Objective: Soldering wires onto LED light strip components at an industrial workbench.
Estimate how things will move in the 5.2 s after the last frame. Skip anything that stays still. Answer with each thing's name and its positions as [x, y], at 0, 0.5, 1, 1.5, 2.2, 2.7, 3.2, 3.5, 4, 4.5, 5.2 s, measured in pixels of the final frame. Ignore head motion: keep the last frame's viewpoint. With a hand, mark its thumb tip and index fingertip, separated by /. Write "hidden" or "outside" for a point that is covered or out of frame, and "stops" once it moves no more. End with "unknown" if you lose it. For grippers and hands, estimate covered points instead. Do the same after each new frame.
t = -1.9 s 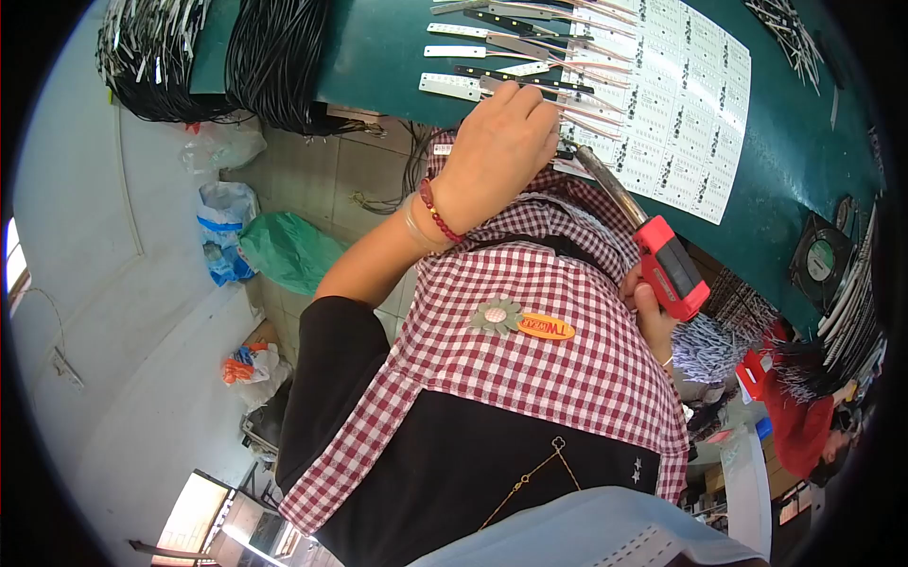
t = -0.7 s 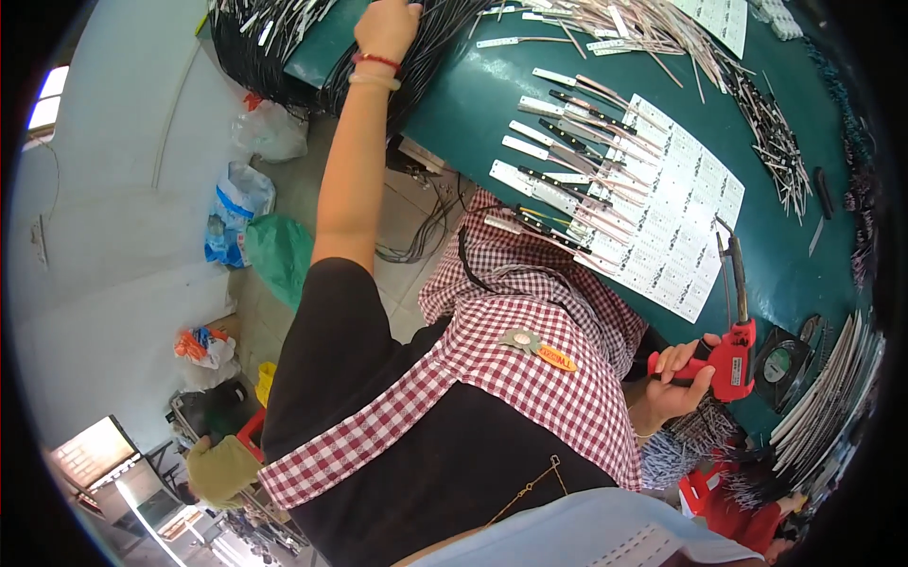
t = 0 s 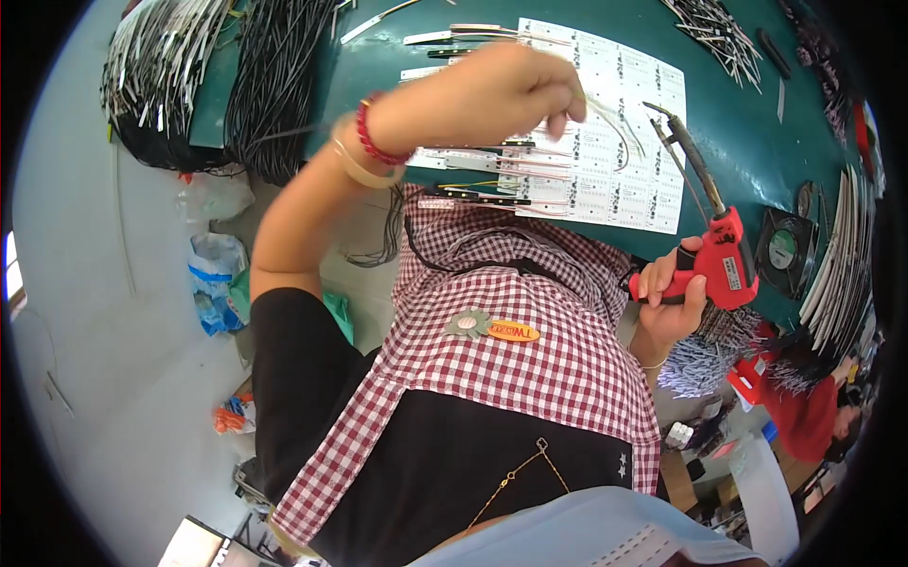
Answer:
red soldering gun: [724, 252] [670, 198] [613, 158] [685, 167] [754, 252] [705, 228] [658, 231] [647, 234] [640, 228] [633, 238] [663, 237]
black cable with colored leads: [411, 125] [500, 162] [482, 172] hidden hidden [446, 180] [447, 188] stops
left hand: [568, 100]/[574, 112] [537, 153]/[542, 152] [514, 180]/[510, 182] [286, 104]/[296, 88] [400, 93]/[401, 78] [510, 124]/[504, 121] [514, 133]/[510, 134] stops
right hand: [708, 280]/[687, 235] [611, 229]/[616, 190] [556, 199]/[567, 182] [624, 189]/[629, 184] [715, 243]/[728, 223] [656, 240]/[671, 212] [618, 256]/[625, 226] [616, 257]/[618, 230] [613, 255]/[614, 240] [607, 262]/[614, 250] [630, 263]/[636, 227]

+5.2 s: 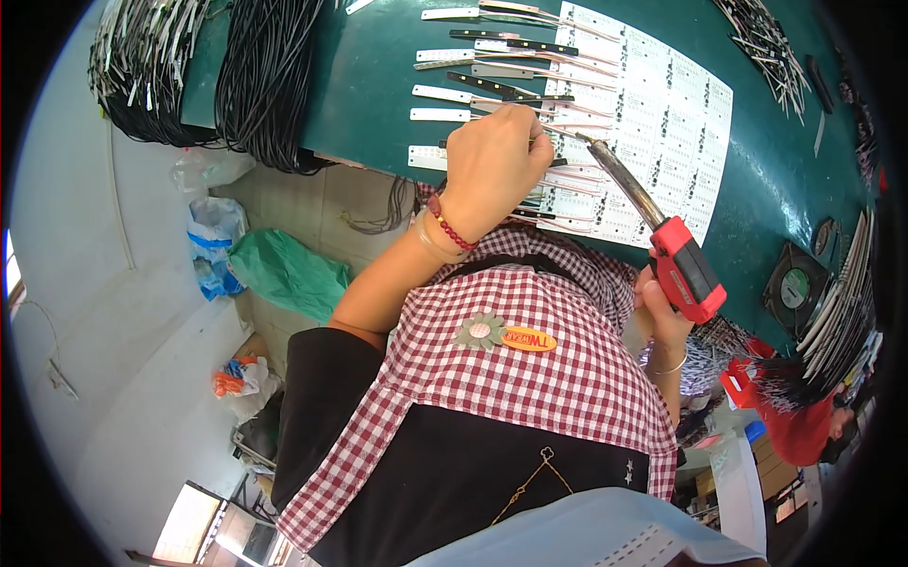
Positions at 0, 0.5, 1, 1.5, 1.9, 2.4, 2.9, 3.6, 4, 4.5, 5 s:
red soldering gun: [680, 261] [674, 258] [656, 254] [658, 251] [669, 255] [658, 255] [658, 251] [674, 245] [660, 244] [657, 252] [720, 263]
right hand: [643, 282]/[653, 244] [639, 281]/[646, 248] [624, 277]/[627, 269] [627, 277]/[631, 255] [635, 277]/[641, 246] [626, 278]/[631, 254] [628, 277]/[630, 253] [645, 270]/[643, 243] [634, 272]/[630, 252] [627, 278]/[628, 258] [680, 279]/[685, 239]

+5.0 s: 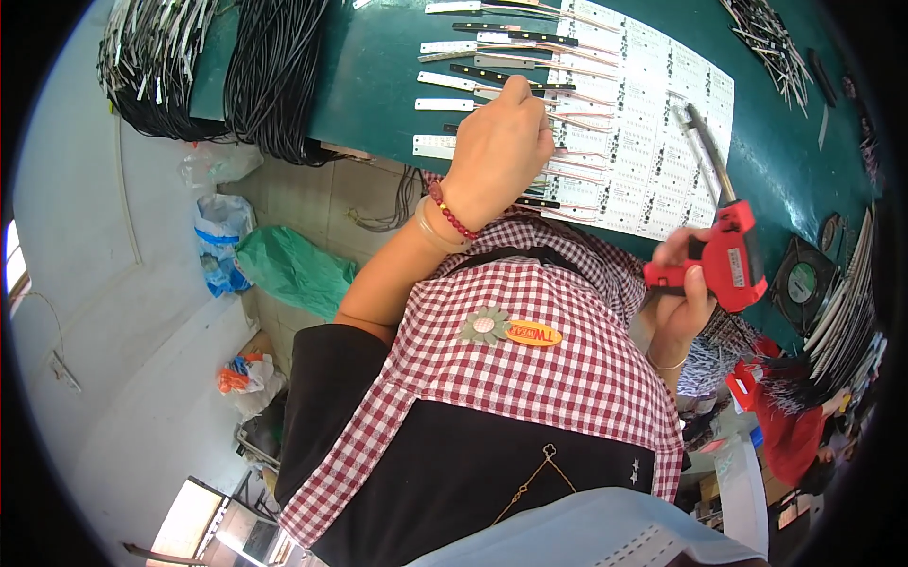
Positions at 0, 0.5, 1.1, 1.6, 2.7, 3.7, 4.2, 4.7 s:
red soldering gun: [729, 252] [728, 255] [733, 250] [764, 275] [716, 226] [675, 215] [669, 217] [666, 216]
black cable with colored leads: [462, 175] [461, 175] [459, 176] [428, 189] [428, 189] hidden hidden hidden
black cable with colored leads: hidden hidden hidden [291, 53] [356, 147] [378, 158] stops
right hand: [688, 269]/[693, 228] [691, 260]/[697, 227] [701, 257]/[704, 225] [738, 279]/[743, 242] [684, 251]/[676, 217] [638, 240]/[644, 215] [630, 242]/[633, 223] [632, 243]/[641, 220]

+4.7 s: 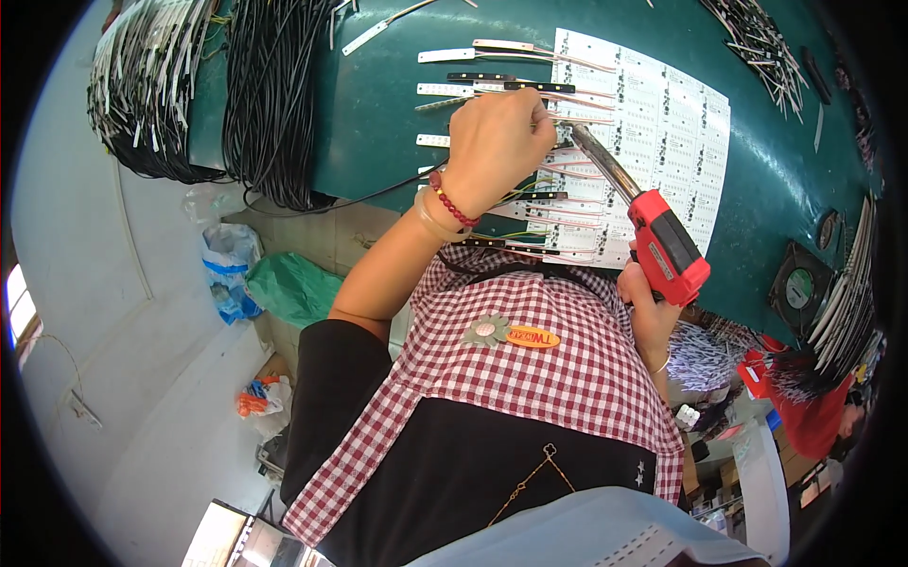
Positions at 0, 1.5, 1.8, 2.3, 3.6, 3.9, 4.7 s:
red soldering gun: [661, 238] [658, 244] [671, 249] [668, 243] [740, 258] [749, 273] [738, 251]
black cable with colored leads: hidden hidden hidden hidden [292, 90] [282, 57] [383, 147]
left hand: [542, 124]/[532, 123] [541, 120]/[530, 124] [542, 122]/[530, 127] [544, 125]/[534, 123] outside outside [544, 63]/[537, 61]
right hand: [629, 266]/[637, 243] [625, 268]/[631, 251] [632, 270]/[640, 243] [633, 267]/[636, 249] [709, 269]/[710, 238] [720, 279]/[722, 248] [705, 268]/[703, 236]

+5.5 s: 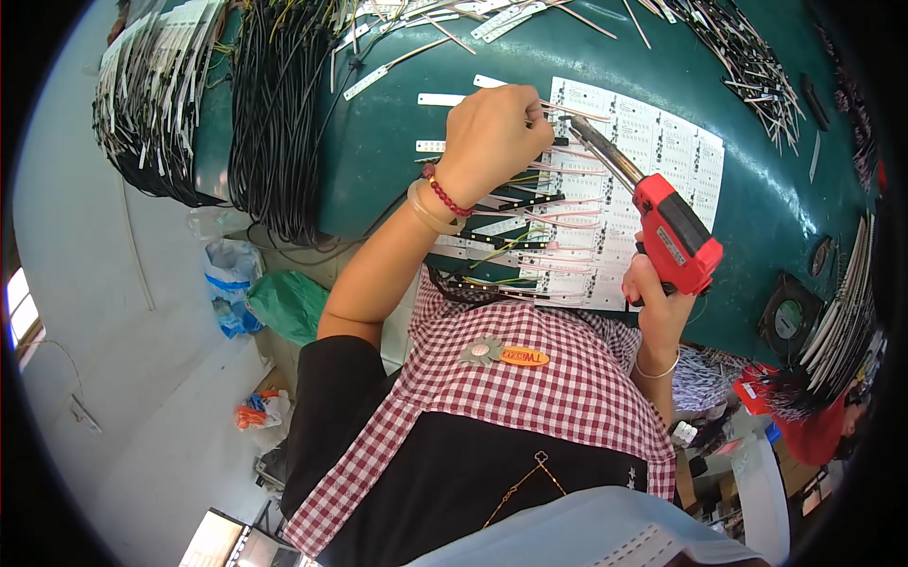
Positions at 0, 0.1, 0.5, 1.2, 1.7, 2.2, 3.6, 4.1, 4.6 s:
red soldering gun: [671, 228] [673, 233] [672, 241] [671, 248] [675, 248] [678, 241] [671, 237] [673, 235] [688, 238]
right hand: [640, 260]/[643, 237] [640, 261]/[643, 241] [641, 272]/[643, 254] [639, 277]/[640, 269] [640, 276]/[641, 260] [641, 272]/[645, 246] [634, 268]/[639, 255] [640, 263]/[641, 250] [651, 260]/[654, 234]

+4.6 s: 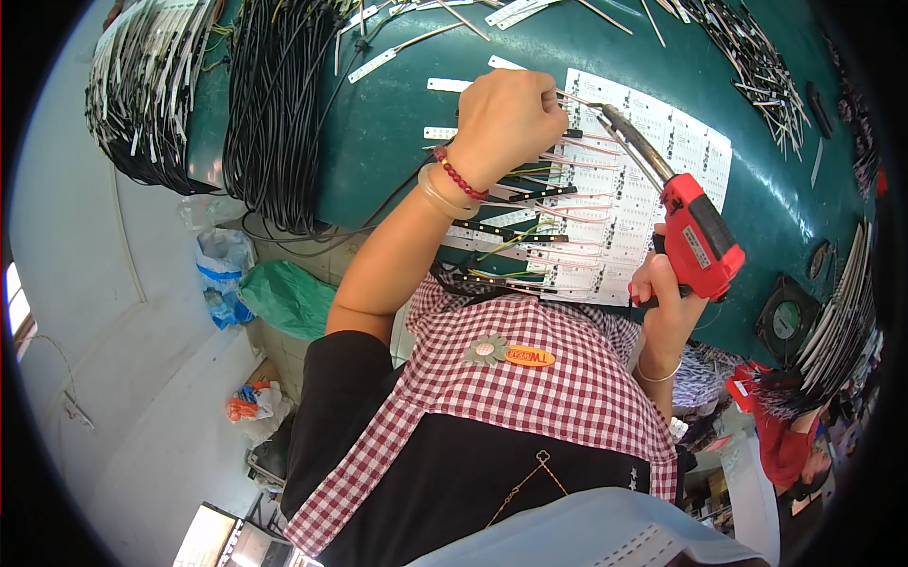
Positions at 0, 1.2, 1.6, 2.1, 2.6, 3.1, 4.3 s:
red soldering gun: [695, 231] [693, 232] [681, 224] [741, 248] [752, 284] [744, 305] [667, 308]
black cable with colored leads: hidden hidden hidden hidden [314, 80] [361, 100] [448, 269]
left hand: [549, 106]/[539, 111] [551, 110]/[539, 110] [552, 110]/[540, 111] [555, 104]/[547, 101] outside outside [583, 316]/[584, 315]
right hand: [659, 252]/[661, 227] [662, 253]/[661, 228] [651, 249]/[649, 234] [721, 269]/[709, 240] [733, 299]/[726, 268] [724, 312]/[719, 280] [608, 311]/[632, 280]

